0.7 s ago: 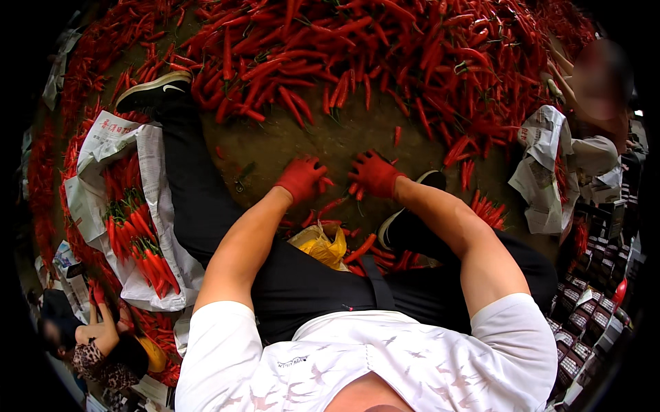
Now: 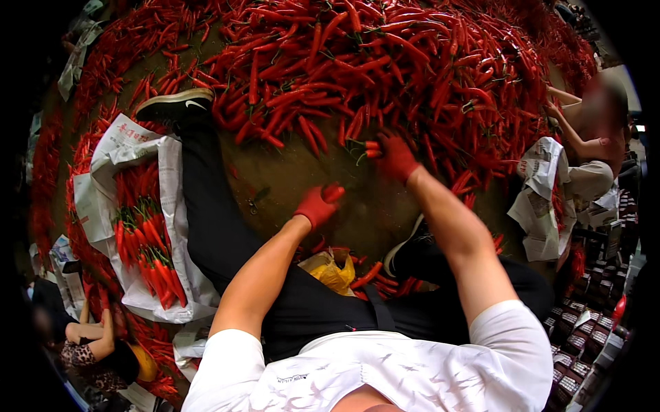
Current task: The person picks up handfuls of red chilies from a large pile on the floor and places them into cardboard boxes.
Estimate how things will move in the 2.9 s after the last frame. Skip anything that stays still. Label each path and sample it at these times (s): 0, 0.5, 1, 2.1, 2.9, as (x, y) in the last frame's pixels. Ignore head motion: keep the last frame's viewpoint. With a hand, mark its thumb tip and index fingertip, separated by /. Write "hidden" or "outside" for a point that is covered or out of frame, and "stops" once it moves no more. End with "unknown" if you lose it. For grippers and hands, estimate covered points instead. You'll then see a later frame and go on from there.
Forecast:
bunch of red chilies: (333, 193) (307, 126) (314, 194) (302, 185) (290, 186)
bunch of red chilies: (373, 149) (345, 166) (377, 191) hidden hidden
few red chilies: hidden hidden hidden (348, 129) (344, 181)
left hand: (338, 204)/(327, 188) (316, 135)/(301, 134) (324, 197)/(321, 199) (307, 195)/(278, 184) (297, 197)/(268, 186)
right hand: (375, 155)/(375, 140) (351, 173)/(352, 156) (387, 191)/(391, 185) (338, 120)/(353, 107) (345, 180)/(357, 177)

